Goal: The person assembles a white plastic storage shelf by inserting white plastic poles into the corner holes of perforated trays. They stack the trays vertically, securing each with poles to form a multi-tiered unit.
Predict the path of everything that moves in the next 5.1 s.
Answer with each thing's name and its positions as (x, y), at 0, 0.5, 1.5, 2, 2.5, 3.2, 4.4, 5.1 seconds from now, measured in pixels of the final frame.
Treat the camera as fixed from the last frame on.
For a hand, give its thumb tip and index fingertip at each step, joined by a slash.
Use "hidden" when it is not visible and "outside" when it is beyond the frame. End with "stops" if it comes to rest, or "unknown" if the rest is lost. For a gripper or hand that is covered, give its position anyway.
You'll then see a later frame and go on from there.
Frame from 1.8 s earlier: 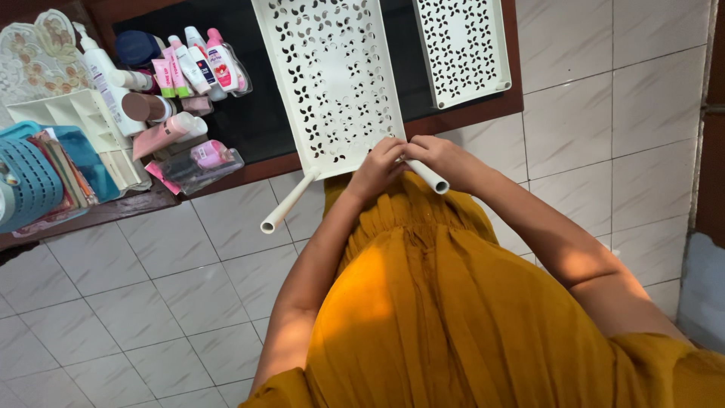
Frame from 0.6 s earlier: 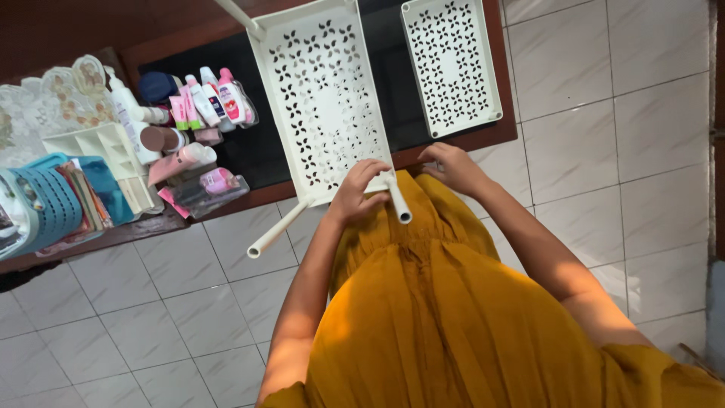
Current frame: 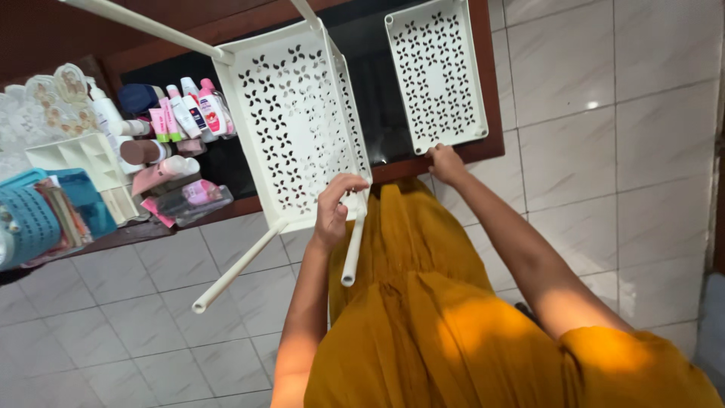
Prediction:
white plastic shelf frame with poles: (294, 130) (296, 128) (303, 131) (297, 139) (297, 139) hidden (280, 136) (279, 140)
white perforated plastic tray: (436, 75) (433, 73) (435, 64) (419, 100) (413, 157) (228, 209) (211, 279) (220, 286)
left hand: (343, 205)/(365, 187) (360, 187)/(379, 179) (360, 200)/(377, 192) (351, 156)/(358, 134) (350, 244)/(312, 164) (121, 332)/(149, 258) (246, 287)/(237, 279) (251, 291)/(242, 283)
right hand: (431, 168)/(428, 157) (433, 155)/(427, 150) (428, 136)/(426, 136) (455, 171)/(445, 163) (395, 307)/(383, 299) (341, 325)/(338, 329) (225, 357)/(182, 346) (223, 345)/(177, 344)

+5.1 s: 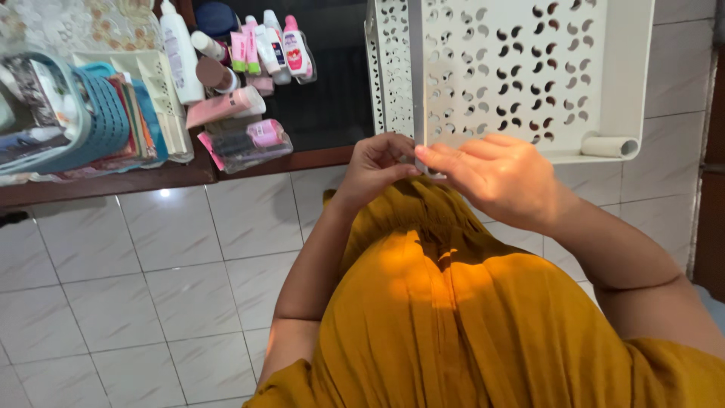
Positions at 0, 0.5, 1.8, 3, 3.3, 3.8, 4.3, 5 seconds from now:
white plastic shelf frame with poles: (401, 74) hidden hidden hidden hidden hidden hidden (409, 117)
white perforated plastic tray: (527, 57) (528, 46) (474, 46) (469, 44) (470, 61) (485, 72) (499, 60) (539, 42)
left hand: (413, 171)/(411, 158) (399, 167)/(397, 144) (529, 174)/(520, 178) (486, 166)/(481, 151) (363, 165)/(357, 140) (393, 185)/(408, 166) (393, 178)/(419, 144) (357, 11)/outside
right hand: (439, 179)/(420, 150) (441, 175)/(411, 145) (508, 170)/(498, 162) (537, 159)/(514, 113) (520, 169)/(544, 137) (429, 212)/(416, 193) (467, 190)/(441, 174) (591, 197)/(586, 191)

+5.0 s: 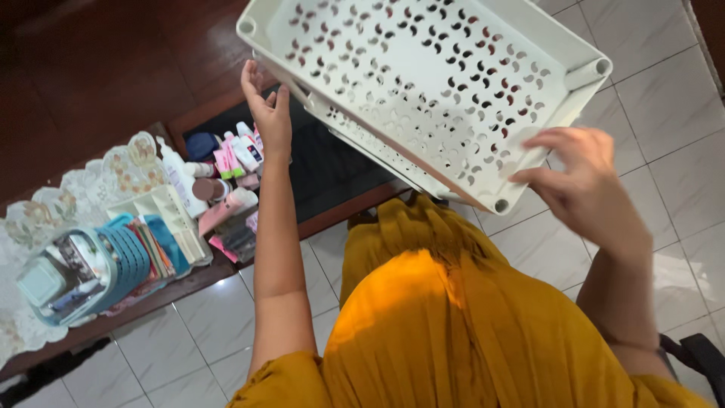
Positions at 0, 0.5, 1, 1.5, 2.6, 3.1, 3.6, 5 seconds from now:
white plastic shelf frame with poles: (379, 147) (372, 143) (394, 149) hidden (349, 168) (335, 176) (322, 166) (390, 126)
white perforated plastic tray: (425, 70) (419, 63) (394, 64) (412, 72) (415, 103) (418, 106) (419, 104) (484, 110)
left hand: (284, 90)/(255, 67) (287, 109)/(286, 99) (313, 183)/(313, 181) (369, 209)/(366, 197) (413, 216)/(417, 201) (403, 210)/(376, 167) (383, 205)/(345, 165) (399, 194)/(404, 182)
right hand: (529, 185)/(521, 182) (505, 190)/(514, 173) (542, 76)/(553, 65) (411, 204)/(406, 163) (427, 220)/(406, 205) (418, 233)/(404, 216) (404, 245)/(407, 220) (402, 196)/(397, 164)

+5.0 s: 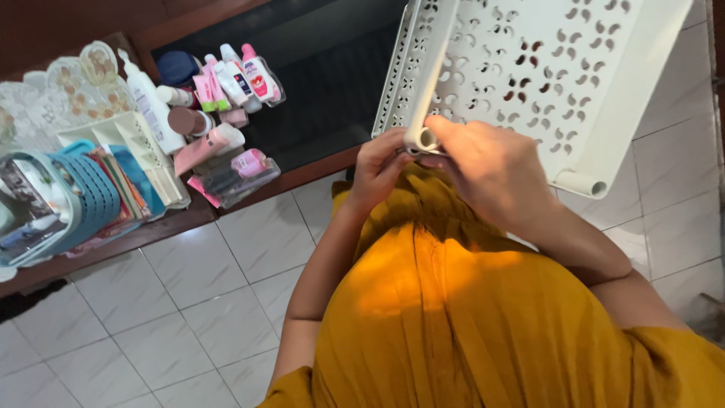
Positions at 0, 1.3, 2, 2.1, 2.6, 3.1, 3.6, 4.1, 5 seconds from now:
white plastic shelf frame with poles: (410, 74) (410, 87) (404, 86) (406, 84) (418, 80) (453, 72) (489, 63) (527, 54) (509, 52)
white perforated plastic tray: (544, 62) (535, 77) (525, 79) (531, 80) (546, 83) (546, 74) (512, 8) outside outside
left hand: (412, 155)/(418, 141) (417, 175)/(429, 164) (406, 181)/(429, 148) (401, 168)/(414, 124) (483, 172)/(500, 115) (464, 122)/(460, 84) (494, 149)/(470, 106) (493, 107)/(469, 86) (524, 111)/(457, 135)
right hand: (425, 160)/(426, 122) (457, 186)/(450, 146) (443, 199)/(434, 167) (440, 198)/(443, 177) (462, 224)/(456, 216) (602, 172)/(591, 156) (497, 148)/(473, 136) (495, 102)/(463, 103) (466, 145)/(460, 148)

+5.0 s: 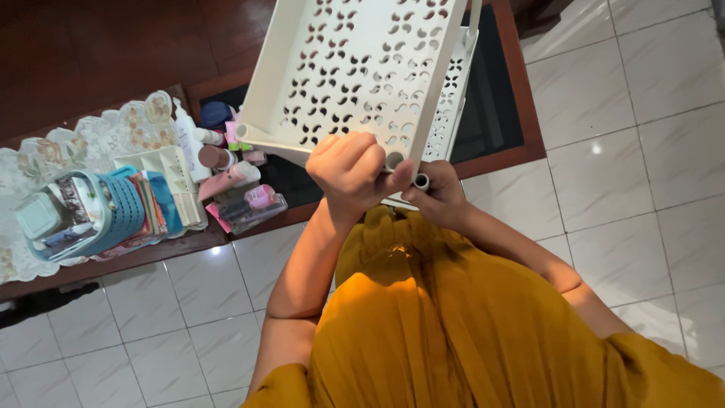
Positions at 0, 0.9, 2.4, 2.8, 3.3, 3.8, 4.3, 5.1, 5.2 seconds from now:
white plastic shelf frame with poles: (444, 113) (450, 129) (409, 153) (381, 140) (385, 141) (382, 137) (389, 149) (395, 141) (390, 142)
white perforated plastic tray: (357, 62) (370, 69) (397, 78) (381, 17) (380, 9) (372, 31) (377, 60) (372, 58) (378, 58)
left hand: (416, 154)/(368, 170) (422, 169)/(374, 177) (338, 200)/(335, 187) (274, 144)/(280, 142) (263, 120)/(272, 122) (261, 139)/(264, 132) (269, 166)/(269, 158) (260, 168)/(245, 135) (255, 177)/(246, 137)
right hand: (405, 188)/(406, 191) (411, 195)/(402, 198) (520, 80)/(523, 57) (515, 81)/(504, 81) (510, 81)/(503, 82) (498, 94)/(497, 91) (495, 116)/(494, 107) (502, 96)/(501, 78) (504, 102)/(505, 82)

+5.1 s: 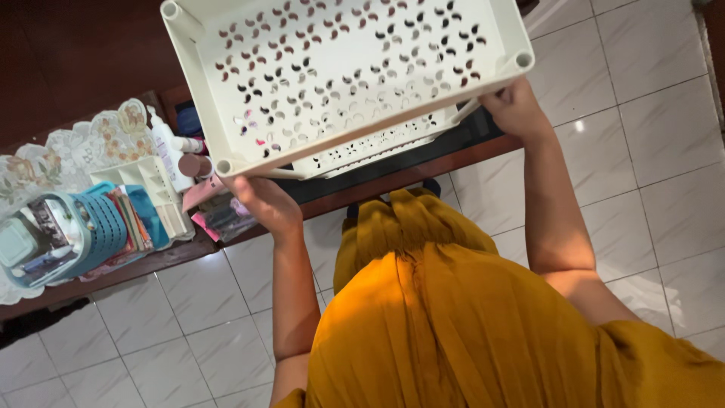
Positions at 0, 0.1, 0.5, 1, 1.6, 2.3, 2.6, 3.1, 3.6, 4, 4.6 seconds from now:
white perforated plastic tray: (346, 62) (352, 62) (352, 65) (356, 64) (355, 67) (354, 67) (354, 64) (354, 62) (354, 61) (362, 62) (358, 58)
left hand: (240, 183)/(223, 150) (235, 193)/(223, 152) (209, 166)/(209, 134) (216, 159)/(211, 128) (220, 162)/(218, 130) (217, 160)/(212, 124) (218, 159)/(218, 125) (216, 159)/(221, 129) (216, 157)/(213, 123) (238, 167)/(226, 138) (225, 182)/(220, 139)
right hand: (479, 90)/(477, 73) (482, 96)/(482, 76) (535, 111)/(539, 42) (522, 80)/(520, 36) (528, 75)/(523, 32) (523, 75)/(523, 28) (525, 72)/(521, 26) (526, 71)/(522, 24) (528, 70)/(528, 22) (548, 64)/(533, 7) (537, 74)/(514, 41)

